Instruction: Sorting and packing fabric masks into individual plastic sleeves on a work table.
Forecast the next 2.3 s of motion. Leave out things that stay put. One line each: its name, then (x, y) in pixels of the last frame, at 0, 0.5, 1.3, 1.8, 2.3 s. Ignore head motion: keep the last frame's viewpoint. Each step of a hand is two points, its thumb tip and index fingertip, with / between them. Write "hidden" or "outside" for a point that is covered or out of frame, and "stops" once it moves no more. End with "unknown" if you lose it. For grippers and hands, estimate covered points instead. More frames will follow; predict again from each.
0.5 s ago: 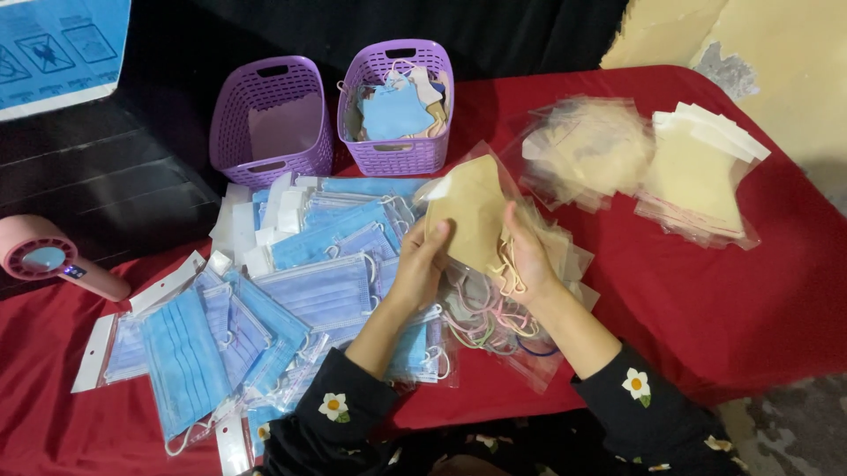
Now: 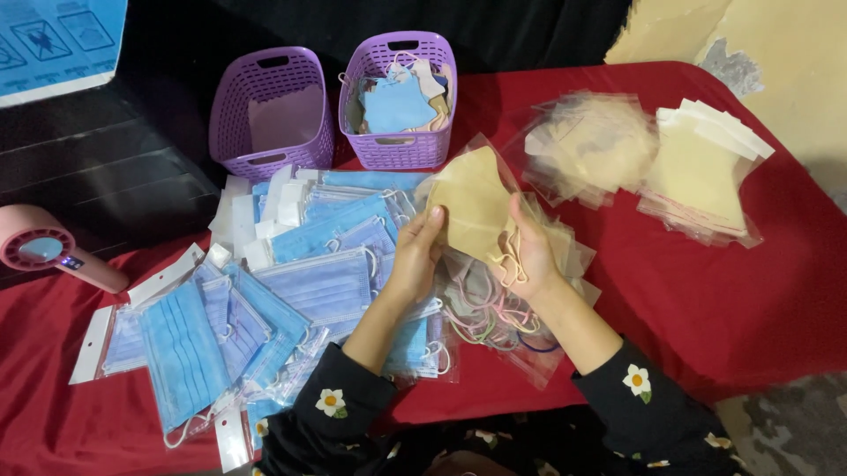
beige fabric mask in clear plastic sleeve: (478, 206) (416, 182) (457, 235) (450, 245) (450, 245)
left hand: (440, 205)/(454, 208) (377, 194)/(393, 192) (439, 224)/(434, 193) (462, 241)/(440, 211) (442, 166)/(427, 166)
right hand: (514, 184)/(475, 187) (528, 188)/(492, 173) (452, 261)/(453, 228) (451, 263)/(446, 225) (448, 263)/(447, 223)

